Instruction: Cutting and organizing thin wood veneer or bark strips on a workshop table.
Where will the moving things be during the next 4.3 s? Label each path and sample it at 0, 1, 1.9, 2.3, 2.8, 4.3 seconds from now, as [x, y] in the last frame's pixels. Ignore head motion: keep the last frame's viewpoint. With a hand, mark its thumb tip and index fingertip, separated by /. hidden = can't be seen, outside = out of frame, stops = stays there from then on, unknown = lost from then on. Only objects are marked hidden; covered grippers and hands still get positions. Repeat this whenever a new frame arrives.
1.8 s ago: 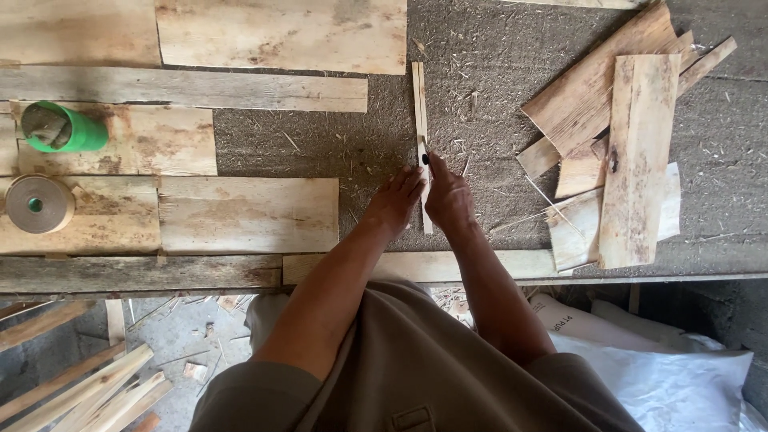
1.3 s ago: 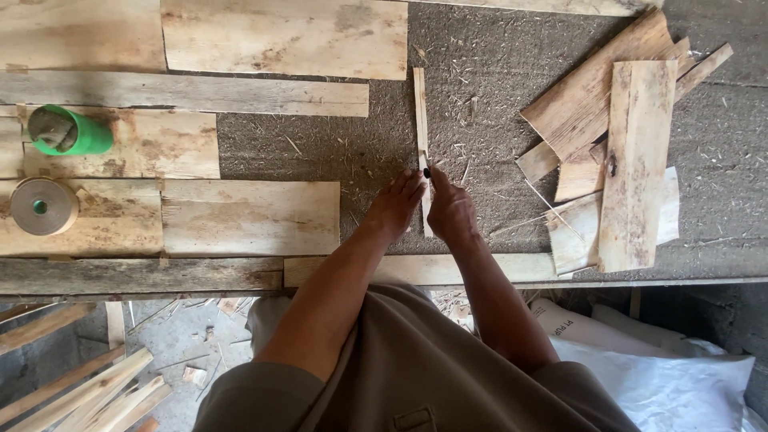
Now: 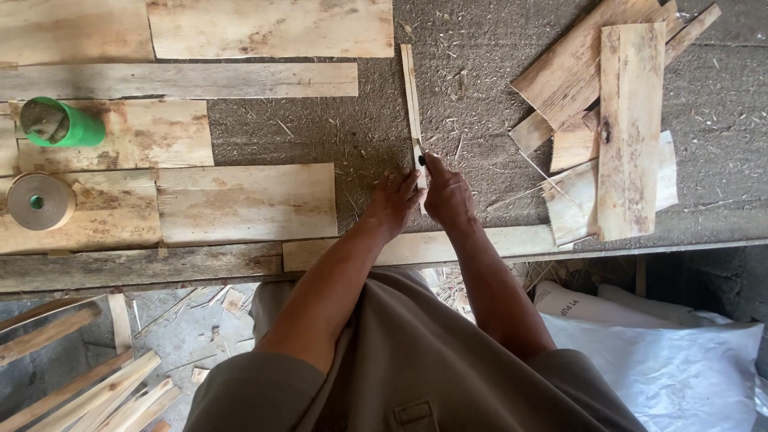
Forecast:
red utility knife: [422, 161] [424, 164] [429, 181] [431, 191] [434, 204] [493, 172]
left hand: [409, 211]/[425, 188] [390, 151]/[416, 122] [388, 151]/[420, 125] [386, 148]/[422, 124] [387, 146]/[422, 121] [385, 180]/[407, 165]
right hand: [432, 183]/[427, 156] [439, 180]/[431, 158] [443, 194]/[431, 175] [446, 208]/[435, 186] [447, 225]/[440, 201] [485, 210]/[491, 169]

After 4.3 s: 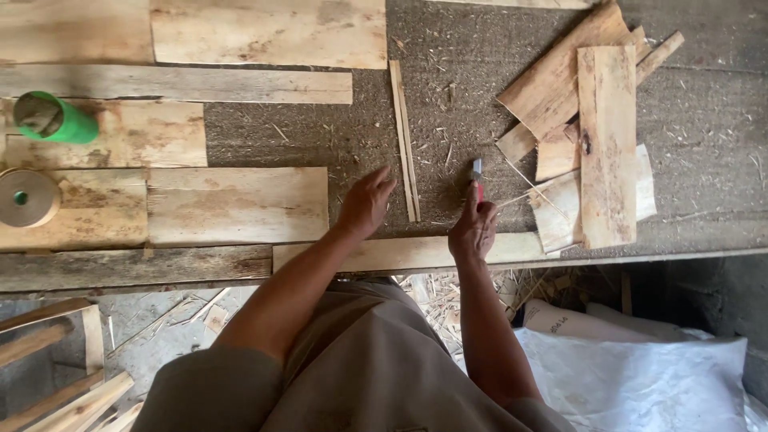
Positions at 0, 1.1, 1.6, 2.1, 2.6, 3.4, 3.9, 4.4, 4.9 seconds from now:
red utility knife: [478, 185] [469, 223] [483, 209] stops
narrow pale veneer strip: [404, 142] [421, 147] [363, 200] [370, 217] [281, 195] [244, 96] [240, 81] [244, 81] [251, 83]
left hand: [376, 190]/[396, 176] [373, 212]/[371, 204] [346, 163]/[355, 165] [303, 190]/[307, 192] [210, 179]/[233, 177] [174, 111]/[165, 93] [200, 116]/[182, 92] [203, 111]/[180, 83] [209, 111]/[182, 83]
right hand: [470, 222]/[475, 182] [438, 206]/[437, 205] [409, 257]/[405, 249] [432, 262]/[434, 253] [351, 216]/[350, 209] [253, 89]/[251, 87] [258, 83]/[256, 79] [263, 84]/[259, 79] [270, 87]/[268, 83]

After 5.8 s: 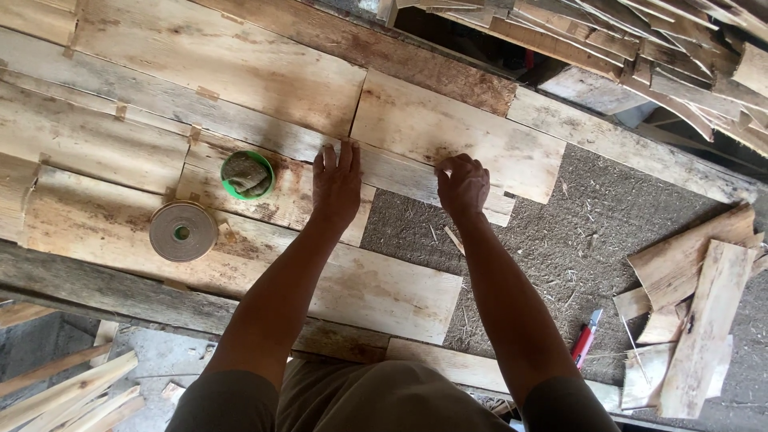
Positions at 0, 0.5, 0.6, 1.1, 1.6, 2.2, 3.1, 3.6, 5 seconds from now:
narrow pale veneer strip: [420, 164] [421, 165] [420, 165] [425, 167] [426, 166] [412, 162] [410, 164] [403, 160] [455, 176]
left hand: [362, 174]/[352, 141] [367, 175]/[350, 141] [366, 173]/[348, 141] [367, 172]/[355, 139] [367, 171]/[355, 138] [365, 174]/[355, 140] [388, 182]/[375, 148] stops
right hand: [443, 169]/[439, 172] [448, 189]/[449, 180] [475, 201]/[483, 186] [484, 215]/[509, 205] [482, 214]/[507, 206] [401, 195]/[414, 161] [402, 194]/[415, 160] [408, 136]/[416, 101] [391, 132]/[404, 98]

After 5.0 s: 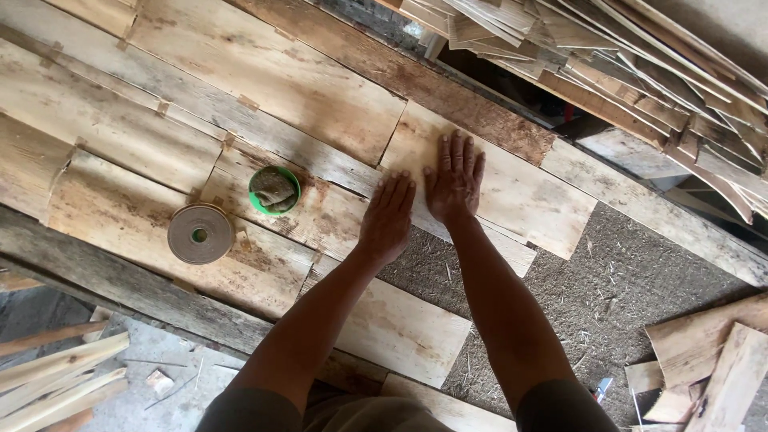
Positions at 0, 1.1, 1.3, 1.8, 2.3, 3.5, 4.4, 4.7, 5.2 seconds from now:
narrow pale veneer strip: [484, 222] [441, 204] [448, 204] [455, 205] [458, 206] [453, 205] [451, 205] [454, 207] [446, 201]
left hand: [410, 214]/[409, 180] [416, 209]/[417, 175] [416, 210]/[417, 174] [417, 207]/[418, 171] [417, 206]/[418, 170] [417, 207]/[419, 170] [438, 234]/[440, 198] [438, 233]/[440, 199] [386, 232]/[369, 195]
right hand: [426, 165]/[444, 134] [448, 182]/[474, 150] [459, 172]/[495, 151] [469, 168]/[502, 143] [493, 146]/[532, 124] [475, 183]/[505, 160] [472, 185]/[499, 159] [464, 212]/[496, 186] [467, 210]/[496, 184]

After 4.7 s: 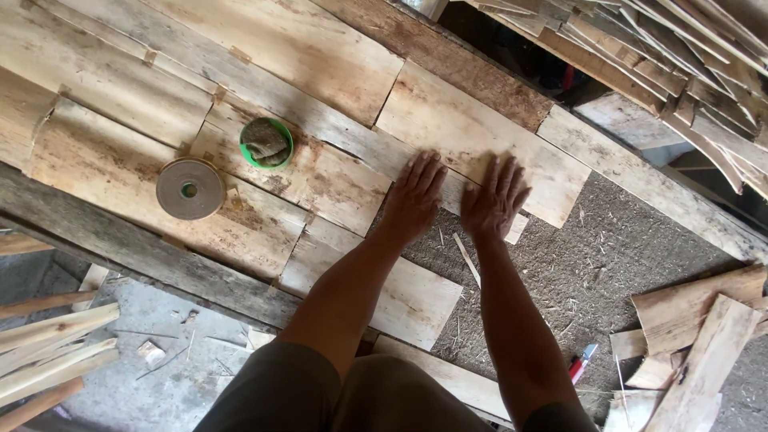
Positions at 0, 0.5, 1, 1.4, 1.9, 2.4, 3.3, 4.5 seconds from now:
narrow pale veneer strip: [456, 174] [448, 168] [449, 163] [455, 165] [469, 176] [455, 166] [449, 163] [462, 138]
left hand: [441, 199]/[443, 164] [389, 198]/[372, 160] [401, 207]/[383, 166] [453, 210]/[457, 177] [451, 205]/[460, 172] [453, 205]/[461, 171] [442, 194]/[455, 168] [236, 276]/[238, 277]
right hand: [466, 180]/[499, 154] [470, 177]/[498, 152] [472, 176]/[500, 150] [466, 173]/[498, 147] [483, 200]/[510, 169] [528, 353]/[556, 340] [558, 382]/[588, 376] [512, 333]/[530, 317]

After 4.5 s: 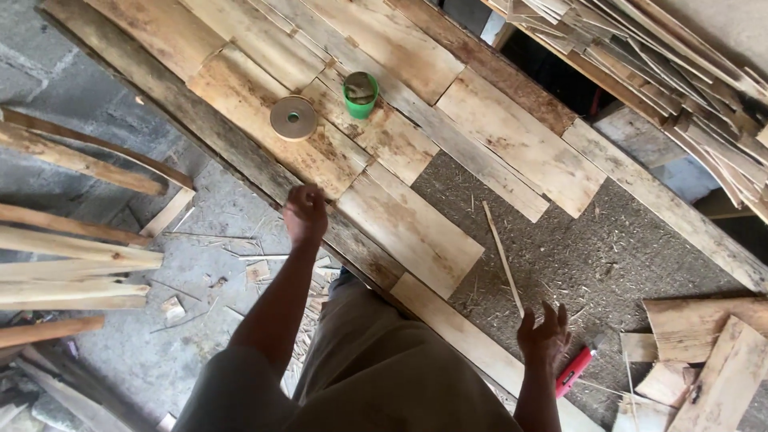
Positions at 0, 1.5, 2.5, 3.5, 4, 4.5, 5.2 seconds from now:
small piece of brown paper tape: [326, 202] [377, 153] [357, 104] [367, 88] [367, 84] [364, 87] [351, 86]
left hand: [317, 191]/[317, 192] [368, 151]/[367, 152] [349, 97]/[345, 94] [363, 82]/[338, 80] [342, 75]/[332, 80] [350, 85]/[347, 70] [341, 87]/[332, 73]
right hand: [526, 310]/[544, 299] [406, 157]/[398, 154] [360, 107]/[368, 111] [373, 85]/[380, 76] [374, 84]/[385, 73] [373, 86]/[381, 75] [379, 83]/[380, 85]

